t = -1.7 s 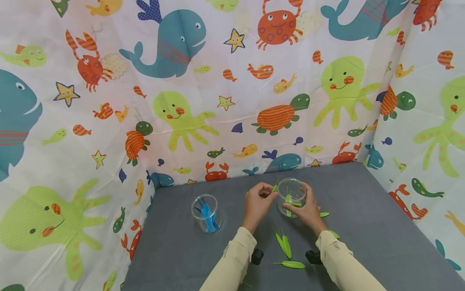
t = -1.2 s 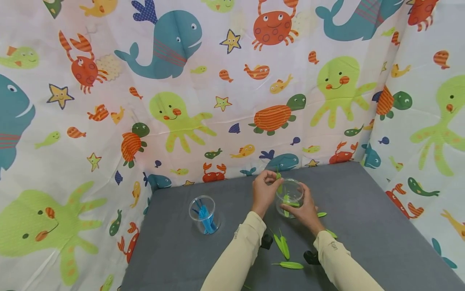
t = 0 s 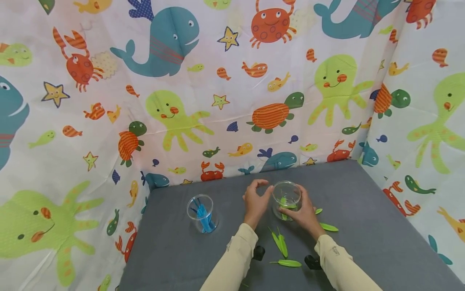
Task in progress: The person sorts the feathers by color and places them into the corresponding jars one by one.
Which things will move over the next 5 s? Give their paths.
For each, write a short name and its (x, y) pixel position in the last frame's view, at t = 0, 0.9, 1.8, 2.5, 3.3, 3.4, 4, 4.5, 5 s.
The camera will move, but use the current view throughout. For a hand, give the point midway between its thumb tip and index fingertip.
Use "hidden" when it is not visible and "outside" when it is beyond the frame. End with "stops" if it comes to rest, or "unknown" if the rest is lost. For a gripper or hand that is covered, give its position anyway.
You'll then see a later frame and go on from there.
green feather: (277, 240) (277, 240) (277, 236) (279, 236) (282, 236) (284, 236) (280, 234) (268, 215) (272, 187)
left hand: (272, 184) (275, 236) (277, 238) (284, 233) (286, 234) (287, 237) (277, 236) (270, 217) (275, 191)

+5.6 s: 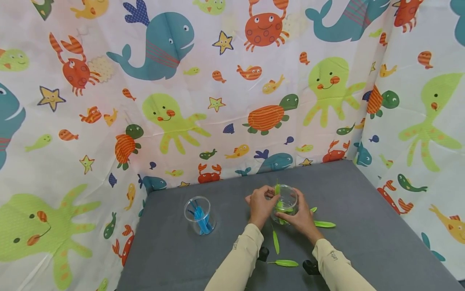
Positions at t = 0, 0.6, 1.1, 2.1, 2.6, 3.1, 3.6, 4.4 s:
green feather: (277, 190) (279, 204) hidden hidden hidden hidden hidden hidden
left hand: (279, 193) (278, 192) (270, 193) (270, 223) (278, 236) stops

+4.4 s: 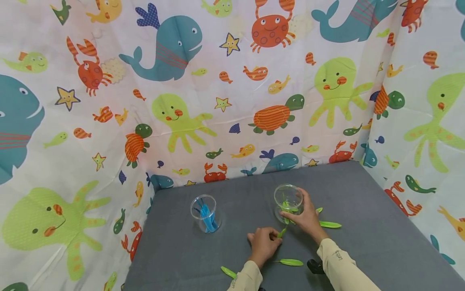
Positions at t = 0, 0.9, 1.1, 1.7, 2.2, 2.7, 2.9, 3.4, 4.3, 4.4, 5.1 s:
green feather: (282, 233) (267, 208) (268, 198) (281, 186) (287, 204) hidden hidden hidden hidden hidden hidden
green feather: (230, 273) (230, 273) (230, 273) (230, 273) (230, 273) (230, 273) (230, 273) (230, 273) (230, 273) (230, 275) (241, 266)
left hand: (282, 236) (272, 210) (273, 202) (286, 189) (285, 191) (266, 199) (256, 207) (240, 228) (234, 273) (233, 274) (238, 264)

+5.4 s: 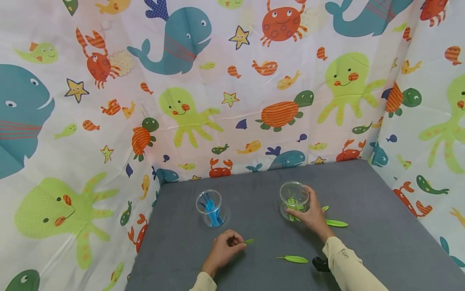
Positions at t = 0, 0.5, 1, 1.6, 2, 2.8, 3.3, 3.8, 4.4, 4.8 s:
green feather: (248, 242) (258, 220) (271, 192) (285, 180) (289, 184) hidden hidden hidden hidden hidden
green feather: (296, 259) (296, 259) (296, 259) (296, 259) (296, 259) (296, 259) (296, 259) (296, 259) (297, 258) (280, 263)
left hand: (247, 242) (259, 221) (272, 196) (286, 183) (290, 188) (283, 188) (277, 196) (276, 208) (294, 253) (283, 247)

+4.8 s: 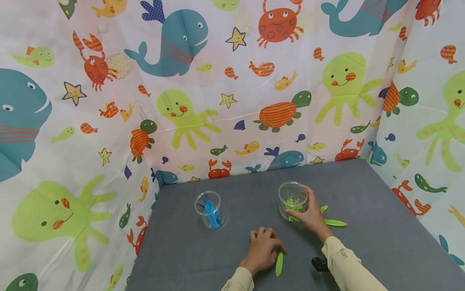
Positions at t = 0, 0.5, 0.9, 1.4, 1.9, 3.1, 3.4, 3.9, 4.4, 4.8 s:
green feather: (279, 264) (280, 262) (284, 262) (280, 257) (278, 231) (281, 185) (283, 186) (289, 199) hidden hidden
left hand: (282, 248) (286, 258) (289, 263) (287, 256) (281, 231) (284, 187) (286, 188) (286, 190) (285, 189) (279, 191)

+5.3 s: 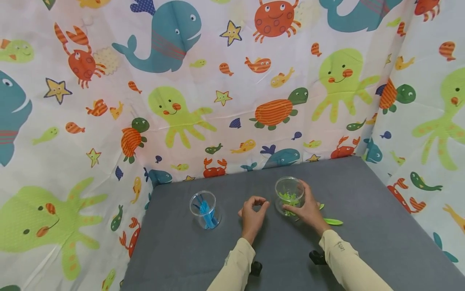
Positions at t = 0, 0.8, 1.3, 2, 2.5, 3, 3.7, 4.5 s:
green feather: (320, 206) hidden hidden (304, 221) (293, 229) (288, 231) (291, 230) (286, 227)
green feather: (332, 221) (332, 221) (332, 221) (318, 219) (309, 230) (307, 229) (307, 229) (308, 236)
left hand: (269, 200) (285, 221) (311, 227) (303, 232) (285, 234) (277, 228) (289, 230) (282, 228)

